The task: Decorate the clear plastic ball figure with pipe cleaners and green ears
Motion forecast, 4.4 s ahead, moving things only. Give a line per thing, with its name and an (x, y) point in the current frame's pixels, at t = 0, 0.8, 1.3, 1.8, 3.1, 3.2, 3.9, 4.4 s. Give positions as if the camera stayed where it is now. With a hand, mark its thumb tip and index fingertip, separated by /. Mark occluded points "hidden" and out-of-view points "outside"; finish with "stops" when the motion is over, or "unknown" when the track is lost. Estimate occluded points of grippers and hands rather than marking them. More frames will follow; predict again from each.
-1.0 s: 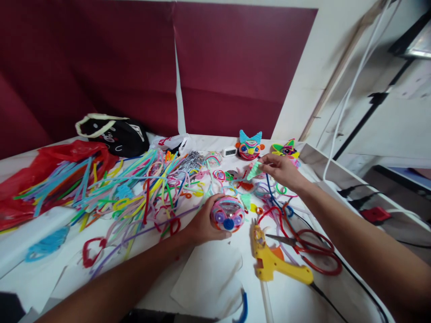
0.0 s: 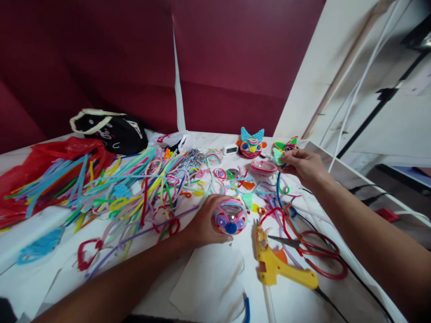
clear ball figure with pink trim and blue nose: (230, 216) (228, 221) (225, 223) (226, 226) (228, 226) stops
mint green pipe cleaner ear: (278, 158) (264, 177) hidden hidden (240, 189) (242, 192) (253, 195) (251, 197)
mint green pipe cleaner ear: (247, 200) (247, 200) (241, 195) (240, 193) (243, 203) (242, 207) (247, 210) (245, 212)
left hand: (231, 242)/(231, 199) (230, 241)/(229, 203) (229, 243)/(226, 203) (222, 219)/(227, 210) (228, 248)/(229, 208) (228, 249)/(229, 208) (233, 255)/(232, 209) (234, 262)/(231, 206)
right hand: (279, 158)/(284, 157) (265, 181)/(268, 179) (245, 200)/(250, 198) (248, 201)/(249, 195) (240, 198)/(254, 197) (240, 202)/(253, 201) (248, 204)/(257, 203) (247, 206)/(257, 204)

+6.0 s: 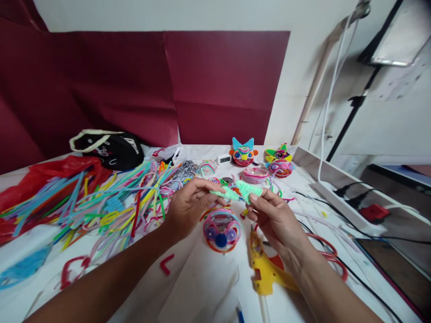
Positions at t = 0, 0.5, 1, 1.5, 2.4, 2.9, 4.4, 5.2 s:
mint green pipe cleaner ear: (249, 190) (249, 190) (242, 193) (244, 195) (239, 204) (237, 206) (233, 209) (234, 209)
mint green pipe cleaner ear: (226, 193) (209, 193) (204, 202) (203, 202) (212, 205) (213, 205) stops
left hand: (216, 196)/(216, 193) (203, 197)/(204, 191) (202, 202)/(198, 189) (199, 198)/(200, 190) (215, 201)/(213, 185) (215, 202)/(211, 186) (212, 207)/(209, 189) (213, 211)/(210, 191)
right hand: (251, 196)/(255, 197) (247, 197)/(251, 196) (240, 201)/(246, 202) (240, 203)/(248, 209) (236, 218)/(247, 210) (234, 217)/(245, 214) (229, 220)/(243, 218) (232, 220)/(243, 219)

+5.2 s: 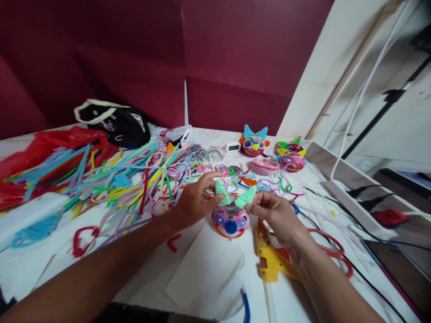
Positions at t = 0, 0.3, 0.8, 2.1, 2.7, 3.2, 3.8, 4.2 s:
mint green pipe cleaner ear: (246, 197) (245, 197) (246, 197) (254, 189) (269, 194) (257, 188) (250, 187) (251, 184)
mint green pipe cleaner ear: (222, 194) (222, 194) (222, 193) (212, 189) (213, 187) (212, 186) (220, 184) (240, 203)
left hand: (224, 197)/(222, 177) (223, 198)/(223, 177) (221, 195)/(223, 178) (214, 188)/(211, 178) (214, 186)/(210, 176) (213, 183)/(210, 173) (223, 182)/(215, 175) (247, 197)/(242, 190)
right hand: (243, 208)/(254, 208) (242, 209)/(255, 208) (243, 209)/(255, 207) (252, 197)/(259, 199) (272, 203)/(285, 203) (256, 197)/(260, 195) (256, 192)/(259, 187) (256, 194)/(263, 192)

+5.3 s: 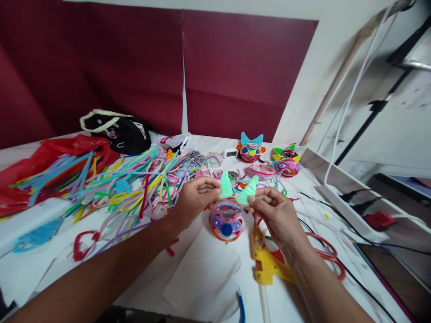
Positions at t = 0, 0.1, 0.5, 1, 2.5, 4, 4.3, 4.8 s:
mint green pipe cleaner ear: (247, 191) (247, 192) (253, 196) (252, 193) (249, 195) (248, 199) (245, 199) (243, 199)
left hand: (223, 193)/(219, 189) (221, 194)/(217, 190) (219, 195)/(215, 191) (219, 194)/(214, 191) (219, 196)/(215, 193) (220, 200)/(213, 188) (221, 203)/(214, 190) (221, 205)/(213, 190)
right hand: (248, 197)/(255, 195) (248, 199)/(255, 190) (246, 204)/(250, 190) (248, 200)/(250, 190) (248, 199)/(254, 195) (246, 201)/(248, 195) (245, 200)/(247, 189) (244, 200)/(250, 192)

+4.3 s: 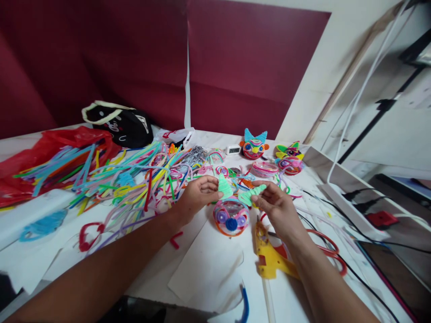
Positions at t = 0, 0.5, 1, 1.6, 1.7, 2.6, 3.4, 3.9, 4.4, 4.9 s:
left hand: (226, 198)/(219, 185) (226, 200)/(218, 185) (225, 198)/(217, 185) (226, 199)/(219, 187) (225, 200)/(219, 188) (226, 202)/(221, 190) (225, 200)/(223, 192) (226, 200)/(222, 193) (224, 193)/(218, 186) (221, 191)/(215, 169)

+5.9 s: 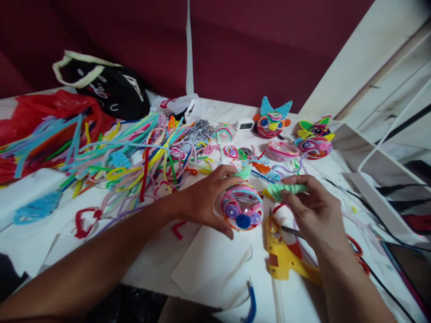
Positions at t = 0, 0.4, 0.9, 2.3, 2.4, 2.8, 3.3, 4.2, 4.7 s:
clear ball figure with pink trim and blue nose: (242, 207) (241, 208) (240, 208) (239, 208) (238, 208) (236, 207) (235, 203) (246, 211) (248, 221)
mint green pipe cleaner ear: (283, 190) (280, 208) (269, 212) (267, 210) (267, 210) (266, 211) (292, 207) (320, 195) (302, 197)
mint green pipe cleaner ear: (244, 172) (235, 175) (236, 176) (237, 179) (237, 179) (237, 177) (234, 166) (249, 176) (252, 186)
left hand: (233, 241)/(249, 185) (231, 242)/(239, 184) (236, 235)/(240, 185) (232, 232)/(239, 186) (232, 234)/(240, 186) (236, 225)/(240, 185) (235, 228)/(237, 176) (244, 234)/(252, 185) (245, 243)/(254, 193)
right hand: (281, 190)/(284, 183) (283, 214)/(264, 200) (268, 219)/(260, 201) (259, 218)/(255, 200) (260, 218)/(255, 200) (260, 219)/(255, 199) (290, 211)/(284, 205) (325, 199)/(327, 189) (307, 197)/(310, 182)

